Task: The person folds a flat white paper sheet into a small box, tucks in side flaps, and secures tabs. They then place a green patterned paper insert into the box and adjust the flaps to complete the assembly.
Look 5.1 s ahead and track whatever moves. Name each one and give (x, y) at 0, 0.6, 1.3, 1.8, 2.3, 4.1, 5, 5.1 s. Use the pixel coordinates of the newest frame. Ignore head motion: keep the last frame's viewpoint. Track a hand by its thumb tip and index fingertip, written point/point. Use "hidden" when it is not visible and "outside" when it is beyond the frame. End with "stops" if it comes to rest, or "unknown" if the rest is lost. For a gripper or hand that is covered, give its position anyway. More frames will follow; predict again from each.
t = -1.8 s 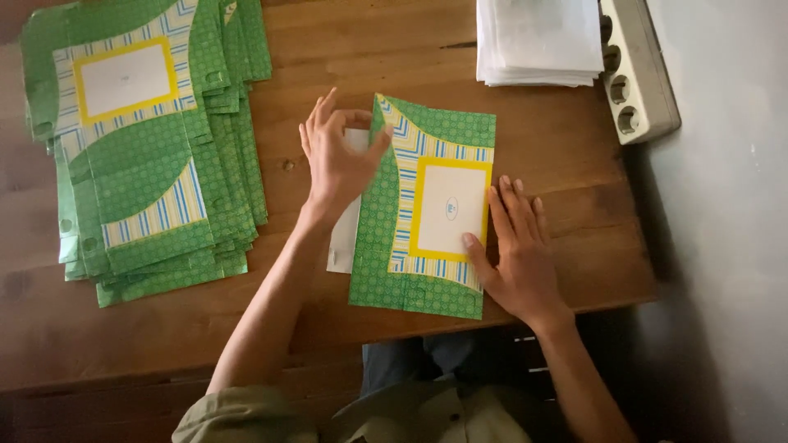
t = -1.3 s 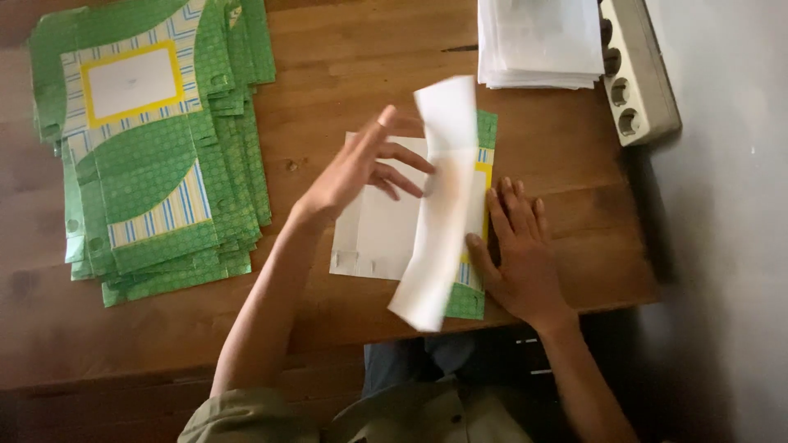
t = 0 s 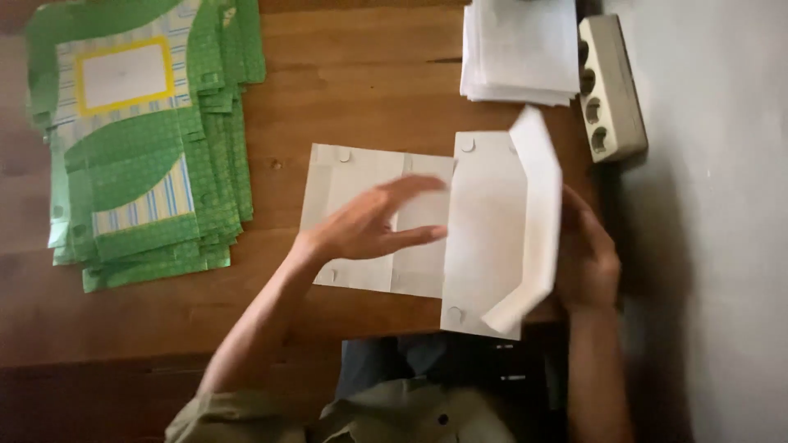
green patterned cardboard box blank with white inside: (443, 224) (444, 226) (439, 219) (442, 214) (452, 220) (467, 216) stops
left hand: (442, 240)/(446, 186) (364, 280)/(289, 246) (376, 330)/(340, 251) (430, 333)/(402, 250) (435, 315)/(375, 229) unknown
right hand: (587, 215)/(563, 189) (450, 283)/(452, 234) (457, 270)/(444, 235) (477, 246)/(459, 225) (477, 247)/(463, 224) (422, 192)/(412, 157) (417, 184)/(406, 148) (421, 179)/(407, 149)

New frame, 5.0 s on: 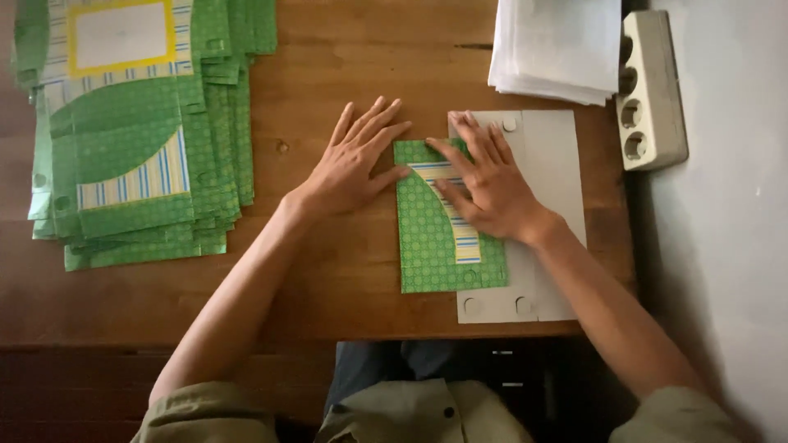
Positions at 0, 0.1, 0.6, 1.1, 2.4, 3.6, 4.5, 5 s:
left hand: (413, 172)/(410, 123) (411, 181)/(411, 123) (415, 259)/(429, 134) (421, 257)/(425, 130) (415, 289)/(438, 148) (406, 227)/(408, 112) (414, 258)/(431, 136) (402, 179)/(397, 107)

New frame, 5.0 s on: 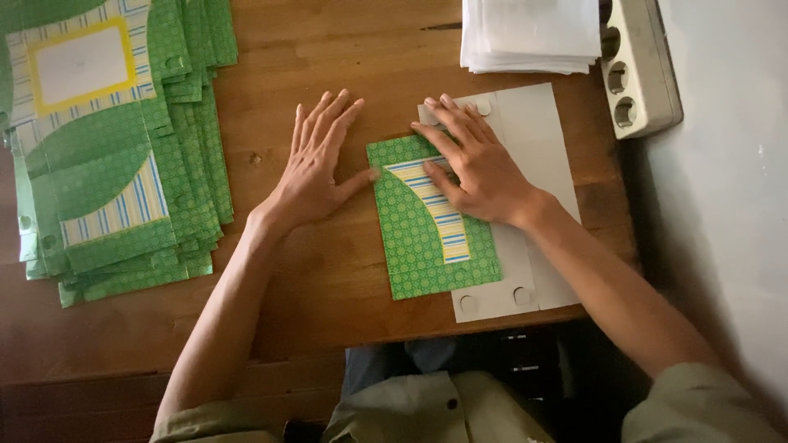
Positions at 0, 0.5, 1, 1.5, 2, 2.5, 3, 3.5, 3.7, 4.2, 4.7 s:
green patterned cardboard box blank with white inside: (468, 212) (468, 210) (471, 210) (471, 211) (474, 210) (446, 200) (406, 251) (435, 228) (434, 226) (411, 215) (374, 222)
left hand: (380, 177)/(364, 103) (396, 275)/(404, 138) (401, 213)/(394, 131) (410, 216)/(403, 137) (385, 162)/(383, 147) (339, 132)/(338, 111) (257, 90)/(269, 51) (189, 99)/(210, 58) (400, 231)/(411, 180) (419, 280)/(438, 181) (421, 242)/(427, 173)
right hand: (421, 165)/(411, 126) (422, 167)/(410, 128) (424, 163)/(412, 132) (450, 147)/(424, 130) (469, 115)/(453, 104) (459, 165)/(458, 178) (540, 173)/(522, 165) (551, 200)/(534, 195) (572, 178)/(539, 174) (530, 260)/(513, 236) (453, 251)/(444, 225)

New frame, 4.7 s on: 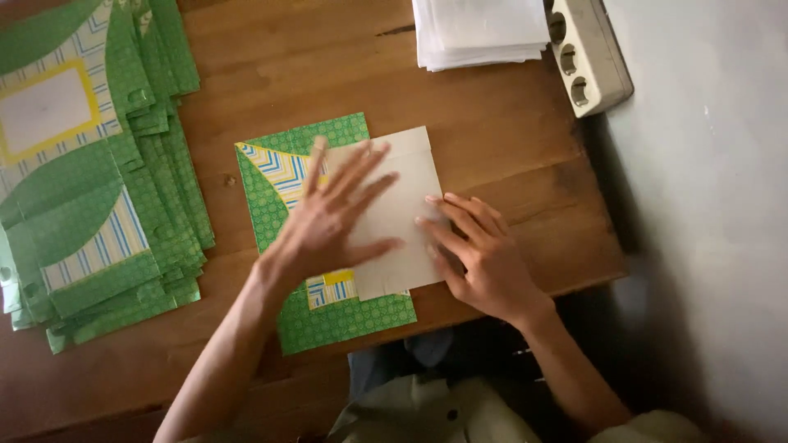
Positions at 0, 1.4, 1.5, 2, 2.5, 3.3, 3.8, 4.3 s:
left hand: (400, 241)/(397, 173) (420, 261)/(414, 182) stops
right hand: (432, 245)/(419, 222) (426, 137)/(469, 91) (423, 144)/(469, 91) (447, 214)/(477, 153) (454, 238)/(480, 181) (425, 145)/(445, 129) (443, 198)/(458, 169) (451, 244)/(462, 189)

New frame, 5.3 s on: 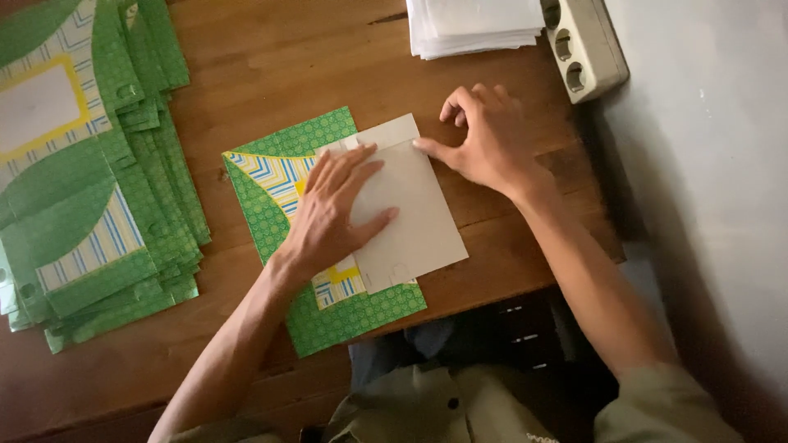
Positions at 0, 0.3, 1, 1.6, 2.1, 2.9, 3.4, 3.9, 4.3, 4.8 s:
green patterned cardboard box blank with white inside: (353, 226) (355, 229) (362, 242) (320, 256) (317, 322) (324, 288) (413, 212) (406, 227) (397, 233) (385, 244)
left hand: (396, 211)/(384, 163) (364, 182)/(336, 134) (343, 182)/(329, 152) (196, 233)/(170, 179) (199, 251)/(175, 200) (195, 205)/(164, 147) (246, 137)/(226, 115) (378, 216)/(375, 173) (373, 215)/(367, 176) (361, 204)/(353, 180)
right hand: (420, 146)/(450, 125) (440, 195)/(448, 145) (455, 201)/(453, 178) (359, 132)/(328, 126) (311, 120)/(315, 163) (434, 162)/(428, 142) (447, 95)/(442, 78) (384, 103)/(370, 82) (427, 251)/(428, 221) (405, 247)/(401, 215)

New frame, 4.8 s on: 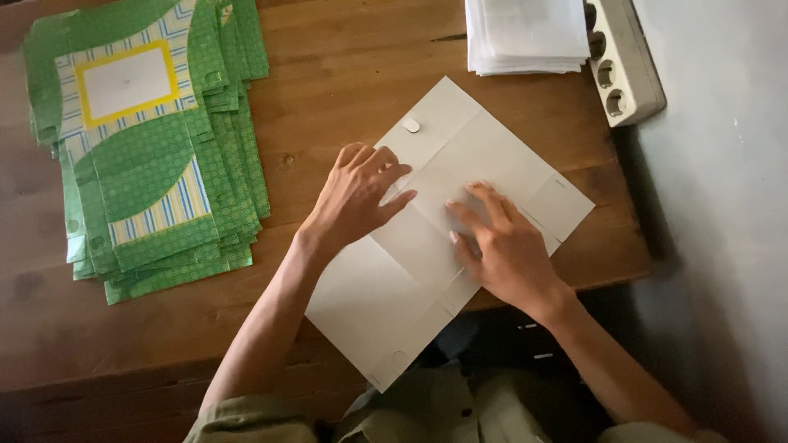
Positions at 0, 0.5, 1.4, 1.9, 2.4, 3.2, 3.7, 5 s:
green patterned cardboard box blank with white inside: (431, 234) (437, 220) (464, 214) (457, 217) (450, 212) (439, 209) (453, 209) (445, 202)
left hand: (410, 196)/(405, 174) (430, 222)/(425, 167) (472, 237)/(471, 171) (519, 307)/(535, 219) (517, 323)/(536, 229) (521, 313)/(533, 265) (536, 270)/(544, 224) (526, 241)/(543, 230)
right hand: (453, 235)/(449, 207) (447, 238)/(458, 199) (548, 258)/(539, 226) (563, 260)/(558, 229) (560, 266)/(554, 232) (589, 279)/(589, 260) (554, 247)/(559, 244) (567, 249)/(561, 258)

